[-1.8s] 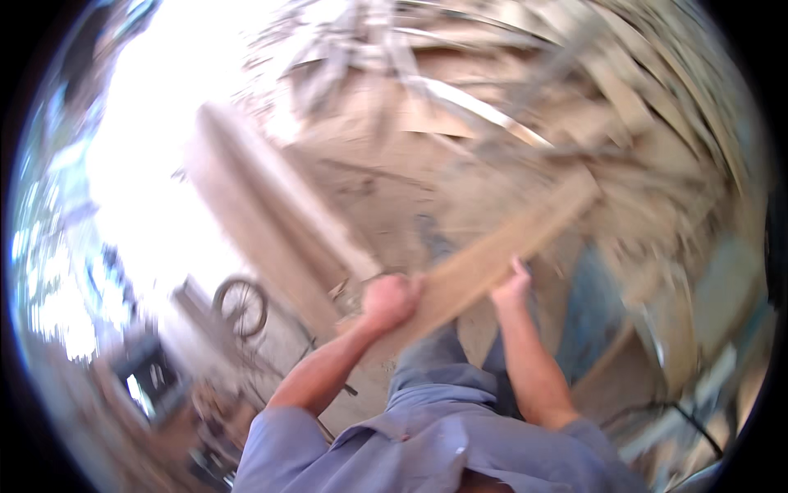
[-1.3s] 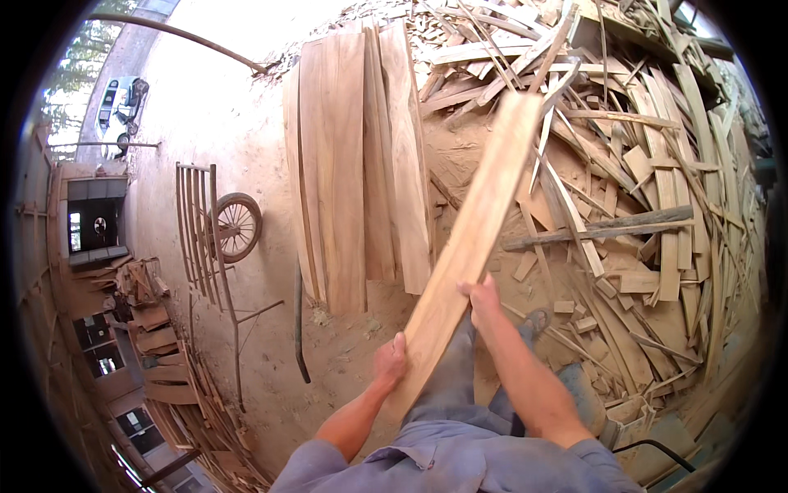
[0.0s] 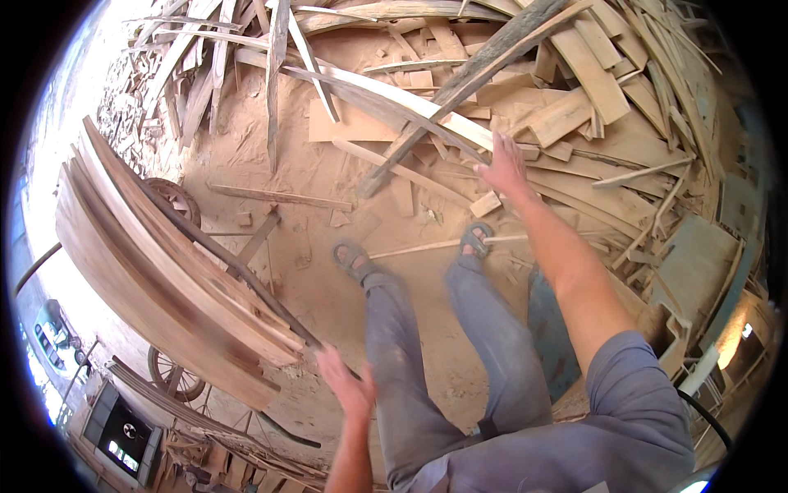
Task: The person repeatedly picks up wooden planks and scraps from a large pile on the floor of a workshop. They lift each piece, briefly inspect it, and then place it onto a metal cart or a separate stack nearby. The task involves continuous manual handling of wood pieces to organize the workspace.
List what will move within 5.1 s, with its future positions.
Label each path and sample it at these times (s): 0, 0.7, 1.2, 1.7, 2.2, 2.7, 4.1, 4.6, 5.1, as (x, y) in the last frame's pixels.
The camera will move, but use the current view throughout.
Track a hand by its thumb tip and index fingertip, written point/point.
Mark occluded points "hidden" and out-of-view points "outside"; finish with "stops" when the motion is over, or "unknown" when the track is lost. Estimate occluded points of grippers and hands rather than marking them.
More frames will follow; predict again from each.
wide knotted wooden plank: (579, 185) (579, 185) (579, 185) (584, 184) (610, 233) (466, 358) (180, 265) stops
pale straight wooden plank: hidden hidden hidden hidden hidden hidden (564, 196) (564, 196) (544, 192)
gray wooden stick: (462, 86) (272, 53) (290, 143) stops
long pale wood strip: (400, 99) (328, 125) (269, 131) stops
left hand: (363, 367)/(328, 350) (389, 365)/(372, 351) (384, 368)/(371, 353) (380, 361)/(368, 347) (378, 326)/(388, 313) (371, 442)/(360, 413) (377, 385)/(360, 370) (380, 370)/(361, 356) (377, 367)/(360, 354)
right hand: (479, 164)/(498, 132) (308, 68)/(306, 46) (506, 189)/(506, 189) (516, 163)/(514, 160) (492, 273)/(488, 266) (492, 309)/(480, 295) (512, 258)/(505, 257) (563, 192)/(553, 197) (564, 192)/(563, 206)

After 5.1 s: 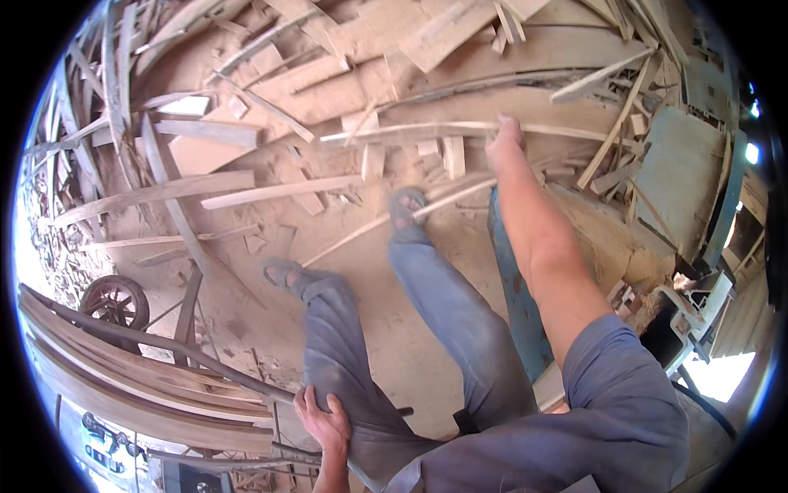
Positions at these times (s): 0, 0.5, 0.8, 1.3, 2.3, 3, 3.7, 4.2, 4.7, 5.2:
pale straight wooden plank: (468, 131) (464, 169) (377, 301) (168, 399) (140, 372) (140, 372) (140, 372) hidden hidden hidden
light smooth wooden plank: (492, 105) (492, 105) (492, 105) (492, 105) (492, 105) (471, 146) (261, 484) (130, 415) (132, 398) (132, 398)
left hand: (330, 399)/(310, 390) (325, 395)/(299, 384) (359, 388)/(315, 356) (260, 456)/(214, 460) (350, 399)/(323, 387) (336, 389)/(312, 376) (319, 486)/(273, 473) (253, 430)/(230, 435) (273, 412)/(246, 413) (354, 400)/(327, 389)
right hand: (499, 119)/(503, 135) (481, 168)/(485, 158) (383, 299)/(381, 270) (228, 453)/(210, 422) (467, 181)/(460, 179) (495, 141)/(505, 146) (302, 422)/(303, 397) (206, 439)/(192, 417) (414, 306)/(416, 302) (363, 138)/(361, 134)

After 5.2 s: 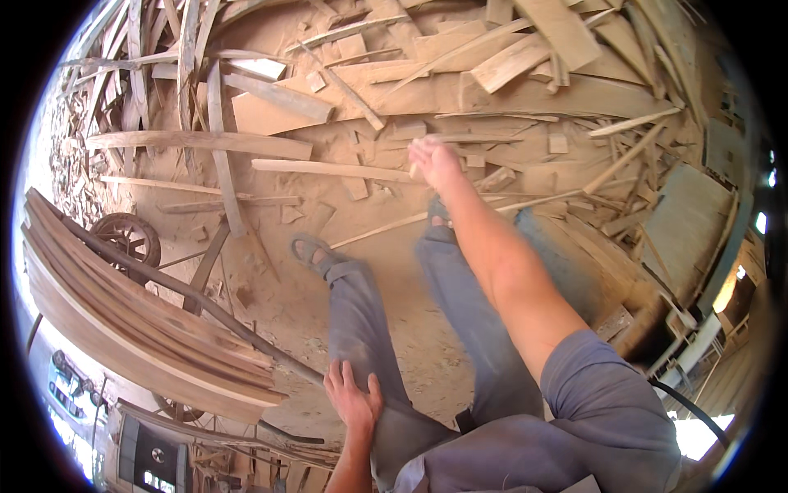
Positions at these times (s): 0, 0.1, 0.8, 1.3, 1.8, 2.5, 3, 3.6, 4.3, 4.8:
broad tapered wooden plank: (382, 99) (382, 99) (404, 174) (437, 316) (312, 433) (137, 295) (134, 295) (133, 327) stops
dusty tapered wooden plank: (560, 99) (560, 99) (560, 99) (560, 99) (560, 99) (560, 99) (560, 99) (560, 99) (573, 135) (420, 341)
left hand: (370, 379)/(346, 363) (369, 377)/(347, 364) (347, 366)/(313, 349) (357, 392)/(322, 340) (302, 483)/(300, 459) (187, 384)/(168, 376) (279, 383)/(247, 376) (372, 380)/(350, 364) (345, 353)/(331, 341) (317, 435)/(305, 407)
right hand: (425, 140)/(422, 137) (421, 116)/(418, 115) (441, 169)/(454, 171) (529, 281)/(527, 257) (393, 325)/(390, 308) (160, 348)/(152, 314) (449, 287)/(454, 282) (493, 162)/(486, 159) (459, 175)/(465, 178) (400, 339)/(381, 333)

